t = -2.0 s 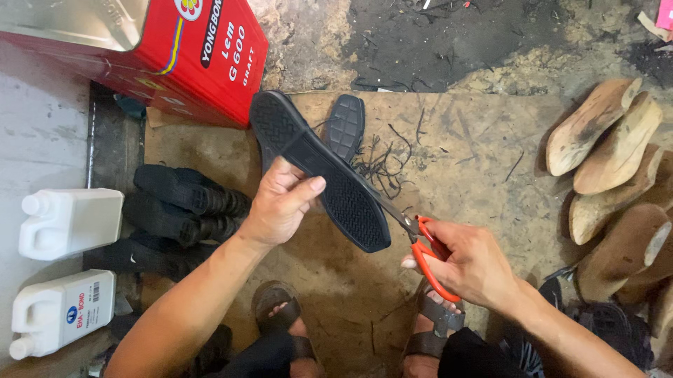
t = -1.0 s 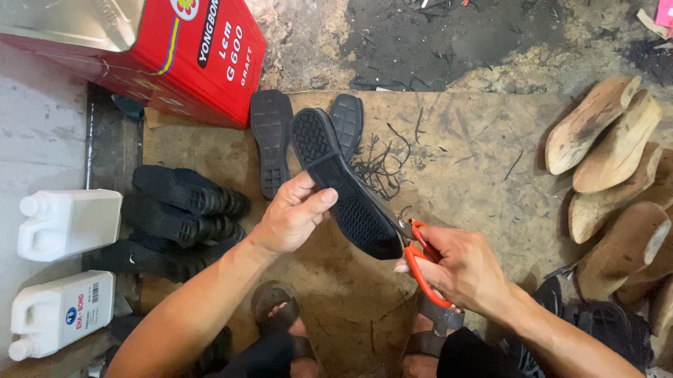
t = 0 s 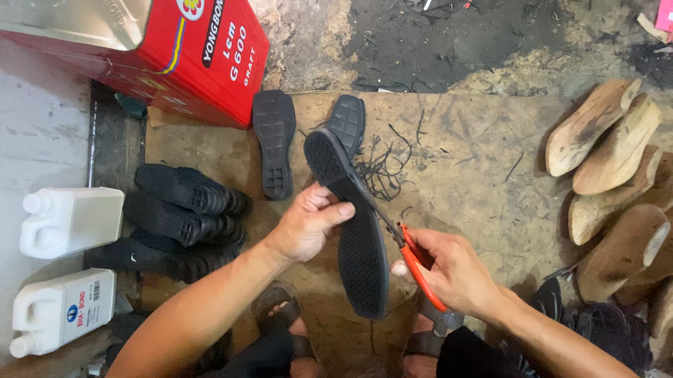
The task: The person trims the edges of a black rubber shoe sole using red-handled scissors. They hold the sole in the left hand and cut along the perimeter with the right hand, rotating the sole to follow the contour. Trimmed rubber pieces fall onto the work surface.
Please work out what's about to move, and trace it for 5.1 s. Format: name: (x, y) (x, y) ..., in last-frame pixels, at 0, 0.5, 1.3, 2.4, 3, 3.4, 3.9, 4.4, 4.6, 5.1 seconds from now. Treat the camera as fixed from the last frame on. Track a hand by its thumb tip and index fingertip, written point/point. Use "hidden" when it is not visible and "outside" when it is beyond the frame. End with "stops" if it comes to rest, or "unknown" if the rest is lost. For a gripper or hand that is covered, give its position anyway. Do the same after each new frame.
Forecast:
red-handled scissors: (400, 236) (401, 234) (403, 212) (399, 215) (402, 219) (411, 223) (406, 215) (420, 235) (424, 229) (408, 216)
black rubber shoe sole: (353, 215) (366, 232) (363, 197) (367, 213) (369, 213) (356, 200) (366, 214) (337, 208) (333, 202) (315, 231)
left hand: (349, 211)/(358, 194) (364, 225)/(374, 211) (335, 182)/(352, 170) (339, 189)/(354, 179) (339, 194)/(356, 184) (336, 197)/(351, 183) (350, 208)/(363, 200) (331, 213)/(345, 192) (327, 200)/(347, 173) (322, 185)/(352, 173)
right hand: (395, 269)/(406, 246) (399, 257)/(409, 248) (391, 249)/(421, 226) (386, 255)/(415, 226) (389, 257)/(428, 242) (402, 259)/(439, 249) (394, 257)/(425, 231) (423, 273)/(459, 254) (425, 264)/(456, 247) (404, 252)/(430, 221)

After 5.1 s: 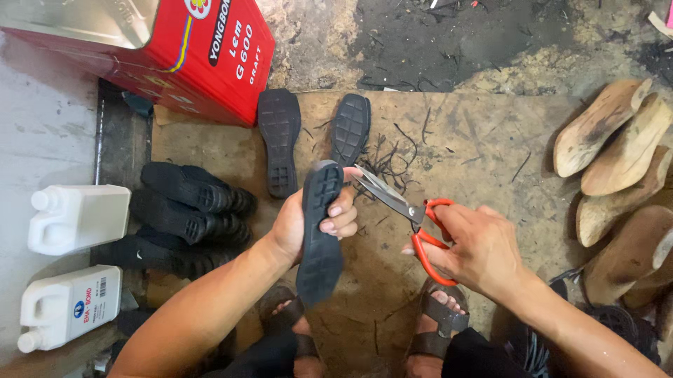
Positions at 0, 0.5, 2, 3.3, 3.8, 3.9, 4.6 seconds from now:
red-handled scissors: (414, 216) (434, 207) (438, 203) (417, 225) (425, 247) (433, 239) (411, 252)
black rubber shoe sole: (321, 231) (251, 110) (285, 142) stops
black rubber shoe sole: (348, 140) (348, 140) (349, 144) (347, 170) (316, 144) (319, 157) (323, 162)
left hand: (329, 185)/(358, 173) (243, 128)/(235, 111) (348, 170)/(331, 147) (354, 195)/(370, 186) (340, 207)/(352, 190) (335, 200)/(348, 174) (337, 214)/(341, 153)
right hand: (410, 253)/(437, 222) (423, 238)/(459, 227) (428, 228)/(456, 224) (402, 261)/(428, 241) (420, 283)/(442, 268) (426, 270)/(431, 254) (408, 289)/(427, 272)

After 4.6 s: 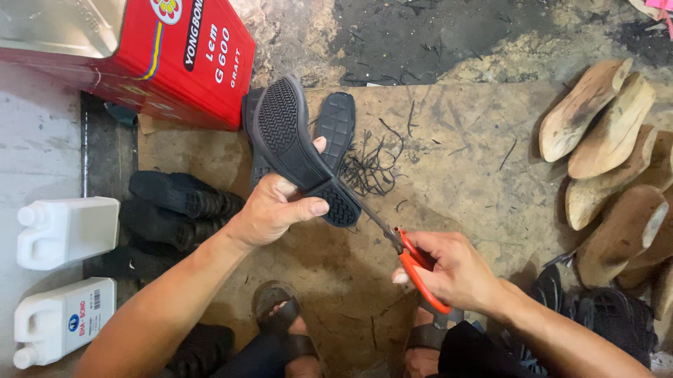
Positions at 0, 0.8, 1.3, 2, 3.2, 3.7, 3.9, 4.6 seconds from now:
red-handled scissors: (397, 243) (410, 202) (399, 229) (397, 229) (403, 220) (409, 223) (405, 210) (401, 213)
black rubber shoe sole: (301, 158) (331, 155) (310, 143) (315, 155) (352, 182) (348, 176) (343, 174) (349, 186)
left hand: (320, 209)/(323, 149) (332, 178)/(340, 158) (330, 175)/(336, 157) (325, 173)/(331, 147) (357, 194)/(368, 181) (334, 168)/(338, 143) (332, 174)/(334, 140) (338, 187)/(346, 160)
right hand: (395, 279)/(414, 262) (392, 235)/(398, 226) (395, 261)/(404, 237) (392, 258)/(395, 241) (394, 241)/(396, 227) (396, 249)/(397, 235) (394, 241)/(408, 219) (389, 249)/(424, 238)

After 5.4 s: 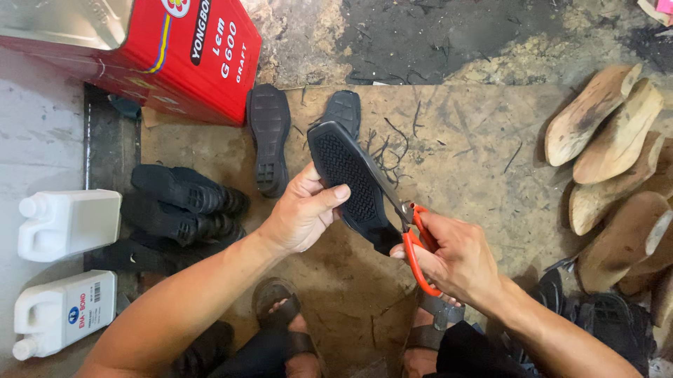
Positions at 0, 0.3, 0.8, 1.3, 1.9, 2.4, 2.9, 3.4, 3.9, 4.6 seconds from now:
red-handled scissors: (406, 217) (409, 215) (410, 214) (407, 210) (425, 210) (413, 209) (418, 223) (420, 197) (443, 173) (412, 205)
black rubber shoe sole: (353, 189) (349, 188) (357, 196) (362, 208) (337, 183) (341, 192) (332, 200) (354, 215) (383, 194) (312, 139)
left hand: (344, 191)/(351, 165) (339, 192)/(346, 164) (348, 198)/(358, 171) (353, 212)/(364, 193) (325, 184)/(338, 163) (333, 194)/(347, 174) (326, 201)/(342, 184) (348, 219)/(370, 198) (367, 225)/(397, 201) (315, 166)/(314, 137)
right hand: (395, 252)/(424, 240) (399, 250)/(424, 235) (401, 249)/(429, 238) (396, 244)/(428, 233) (415, 248)/(441, 233) (404, 248)/(439, 230) (416, 259)/(447, 242) (407, 237)/(415, 218) (408, 222)/(416, 220) (398, 239)/(429, 221)

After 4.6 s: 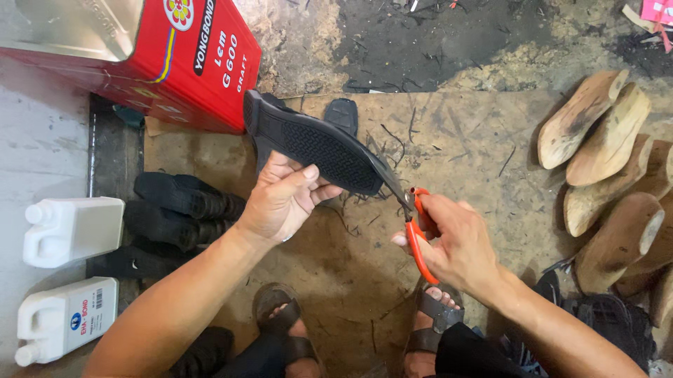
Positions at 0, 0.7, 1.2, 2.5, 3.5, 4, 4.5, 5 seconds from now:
red-handled scissors: (408, 207) (408, 222) (406, 218) (403, 222) (397, 226) (393, 228) (394, 230) (397, 223)
black rubber shoe sole: (310, 144) (305, 150) (312, 154) (318, 170) (336, 182) (330, 196) (350, 212) (353, 203)
left hand: (313, 171)/(312, 142) (309, 178)/(312, 148) (318, 186)/(325, 160) (325, 196)/(331, 158) (333, 183)/(339, 158) (325, 177)/(333, 166) (347, 198)/(354, 184) (326, 178)/(334, 158)
right hand: (395, 241)/(425, 223) (400, 253)/(430, 240) (400, 253)/(425, 234) (397, 256)/(419, 237) (389, 253)/(409, 239) (389, 258)/(398, 238) (390, 255)/(392, 240) (387, 256)/(388, 248)

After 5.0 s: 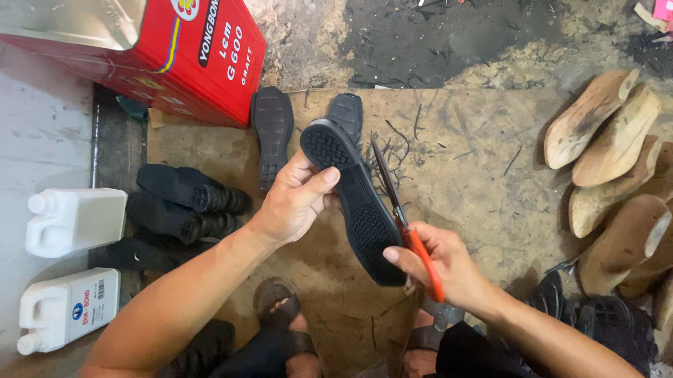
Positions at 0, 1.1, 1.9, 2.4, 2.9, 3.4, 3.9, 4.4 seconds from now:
red-handled scissors: (402, 222) (399, 206) (422, 224) (414, 198) (412, 197) (420, 215) (422, 215) (426, 207)
black rubber shoe sole: (357, 200) (369, 213) (328, 202) (315, 205) (329, 220) (303, 235) (298, 245) (262, 128)
left hand: (331, 174)/(340, 154) (357, 207)/(369, 195) (321, 207)/(342, 179) (307, 150)/(344, 161) (330, 165)/(366, 186) (329, 185)/(351, 215) (330, 194)/(349, 225) (278, 183)/(252, 150)
right hand: (391, 254)/(391, 246) (384, 247)/(409, 219) (418, 260)/(444, 244) (407, 232)/(436, 207) (408, 229)/(436, 206) (424, 246)/(446, 218) (430, 243)/(450, 218) (430, 236)/(453, 223)

